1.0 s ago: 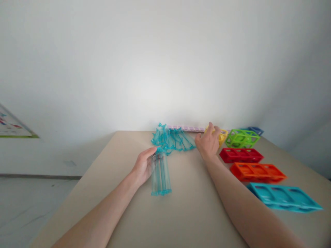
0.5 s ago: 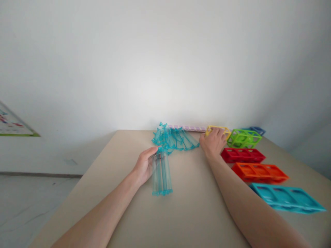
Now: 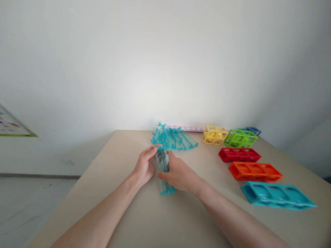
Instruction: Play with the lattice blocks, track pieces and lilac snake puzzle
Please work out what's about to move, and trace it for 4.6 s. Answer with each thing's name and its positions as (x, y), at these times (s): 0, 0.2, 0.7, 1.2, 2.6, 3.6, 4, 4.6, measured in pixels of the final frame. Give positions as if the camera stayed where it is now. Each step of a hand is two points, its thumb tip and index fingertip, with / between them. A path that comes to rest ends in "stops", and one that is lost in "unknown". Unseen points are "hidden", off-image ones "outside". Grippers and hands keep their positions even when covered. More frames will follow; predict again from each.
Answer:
stack of straight teal track pieces: (164, 171) (179, 162) (180, 185) (174, 169) (202, 148) stops
straight teal track piece: hidden hidden hidden hidden hidden (155, 150) (149, 156) (150, 161)
left hand: (158, 148)/(160, 146) (162, 151)/(165, 148) (170, 162)/(175, 156) (162, 152)/(162, 150) (158, 154)/(157, 144) (159, 148)/(161, 149) (151, 147)/(151, 143) (151, 145)/(153, 144)
right hand: (161, 170)/(164, 156) (184, 167)/(179, 157) (180, 140)/(183, 139) (164, 155)/(164, 148) (163, 145)/(167, 141) (162, 167)/(165, 157) (169, 155)/(167, 145) (168, 152)/(165, 141)

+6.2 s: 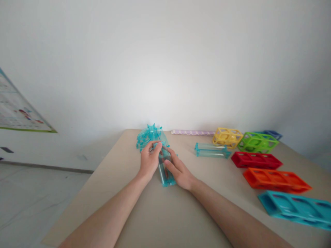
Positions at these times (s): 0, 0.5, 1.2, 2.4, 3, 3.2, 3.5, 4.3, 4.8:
straight teal track piece: (164, 169) (172, 156) (209, 169) (217, 166) stops
straight teal track piece: (169, 167) (175, 155) (210, 165) (216, 161) stops
curved teal track piece: hidden hidden hidden (159, 157) (164, 157) (162, 159) (168, 152) (169, 150) (164, 147)
curved teal track piece: hidden hidden hidden (144, 140) (145, 139) (146, 138) (142, 139) (138, 136) (139, 133)
left hand: (161, 143)/(161, 143) (166, 149)/(166, 146) (176, 164)/(177, 159) (148, 145)/(147, 140) (144, 143)/(144, 141) (142, 141)/(142, 138) (136, 143)/(135, 140) (141, 145)/(137, 139) (137, 142)/(137, 133)
right hand: (166, 161)/(163, 149) (178, 163)/(173, 143) (201, 165)/(198, 161) (167, 167)/(163, 157) (169, 161)/(165, 156) (170, 161)/(166, 157) (174, 153)/(171, 156) (172, 153)/(170, 161) (162, 149)/(164, 158)

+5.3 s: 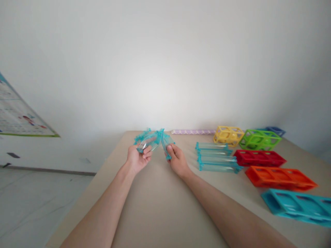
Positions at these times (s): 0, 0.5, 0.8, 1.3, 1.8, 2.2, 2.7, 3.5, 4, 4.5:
curved teal track piece: (166, 145) (168, 144) (166, 148) (163, 155) (159, 157) (159, 159) (163, 157) (220, 185) (230, 186) (230, 186)
curved teal track piece: (148, 143) (154, 143) (159, 148) (158, 153) (155, 158) (155, 160) (159, 159) (217, 190) (229, 192) (229, 192)
wavy teal track piece: hidden hidden hidden hidden hidden hidden hidden (154, 154) (162, 151) (167, 160)
left hand: (146, 146)/(151, 138) (157, 153)/(157, 139) (160, 154)/(158, 138) (159, 143)/(155, 139) (157, 142)/(157, 142) (155, 141)/(154, 144) (154, 144)/(153, 148) (162, 152)/(161, 157) (158, 158)/(158, 151) (167, 154)/(168, 162)
right hand: (168, 146)/(168, 154) (170, 144)/(168, 154) (167, 146)/(166, 156) (161, 151)/(164, 159) (157, 160)/(159, 161) (157, 161)/(161, 164) (164, 159)/(162, 145) (227, 206)/(202, 176) (170, 174)/(164, 166) (166, 159)/(168, 152)

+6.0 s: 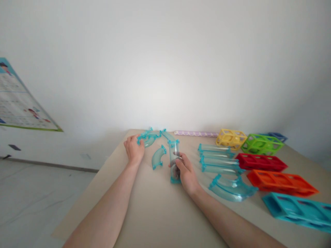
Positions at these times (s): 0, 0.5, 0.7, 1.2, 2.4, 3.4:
wavy teal track piece: (175, 162) (174, 161) (174, 161) (178, 159) (181, 155) (178, 159)
wavy teal track piece: (144, 134) (144, 134) (141, 130) (145, 133) (169, 151) (171, 159)
left hand: (142, 140)/(141, 135) (141, 137)/(140, 136) (138, 135)/(137, 135) (140, 136)/(139, 133) (169, 150)/(169, 148) (177, 154)/(178, 151)
right hand: (176, 158)/(174, 154) (176, 157)/(174, 154) (176, 158)/(174, 154) (180, 156)/(178, 152) (176, 156)/(178, 162) (177, 156)/(174, 160)

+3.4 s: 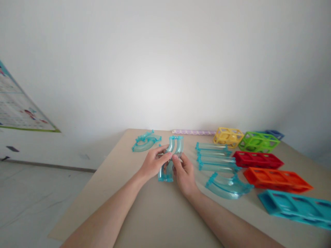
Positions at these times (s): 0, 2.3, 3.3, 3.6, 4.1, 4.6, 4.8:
wavy teal track piece: (175, 158) (187, 151) stops
wavy teal track piece: (167, 158) (187, 153) stops
curved teal track piece: (155, 156) (155, 156) (160, 169) (157, 169) stops
curved teal track piece: hidden (147, 146) (144, 146) (148, 147) (145, 143) (140, 141) (132, 141)
right hand: (173, 156)/(171, 159) (162, 189)/(152, 181) (157, 182)/(162, 175) (163, 181)/(159, 172) (159, 182)/(158, 171) (160, 174)/(157, 169) (165, 170)/(160, 170)

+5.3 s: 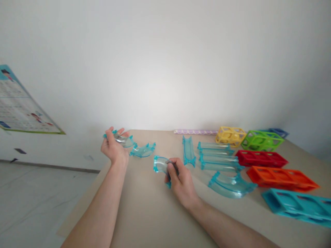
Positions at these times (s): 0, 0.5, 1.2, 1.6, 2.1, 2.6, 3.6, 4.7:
curved teal track piece: (163, 167) (173, 167) (170, 174) (173, 169) (168, 164) (181, 177) (184, 178) (187, 179)
curved teal track piece: (122, 139) (152, 159) (163, 175) (168, 170) (165, 162) (178, 179) (182, 181) (187, 183)
left hand: (109, 131)/(113, 129) (147, 134)/(153, 148) (160, 144)/(166, 157) (175, 157)/(170, 145) (165, 150)/(164, 141) (179, 171)/(182, 153) (173, 176)/(180, 169) (153, 153)/(148, 139)
right hand: (169, 164)/(167, 168) (177, 158)/(173, 170) (170, 161)/(167, 173) (176, 158)/(171, 168) (181, 164)/(177, 164) (158, 222)/(145, 218) (167, 196)/(165, 191) (150, 226)/(154, 225)

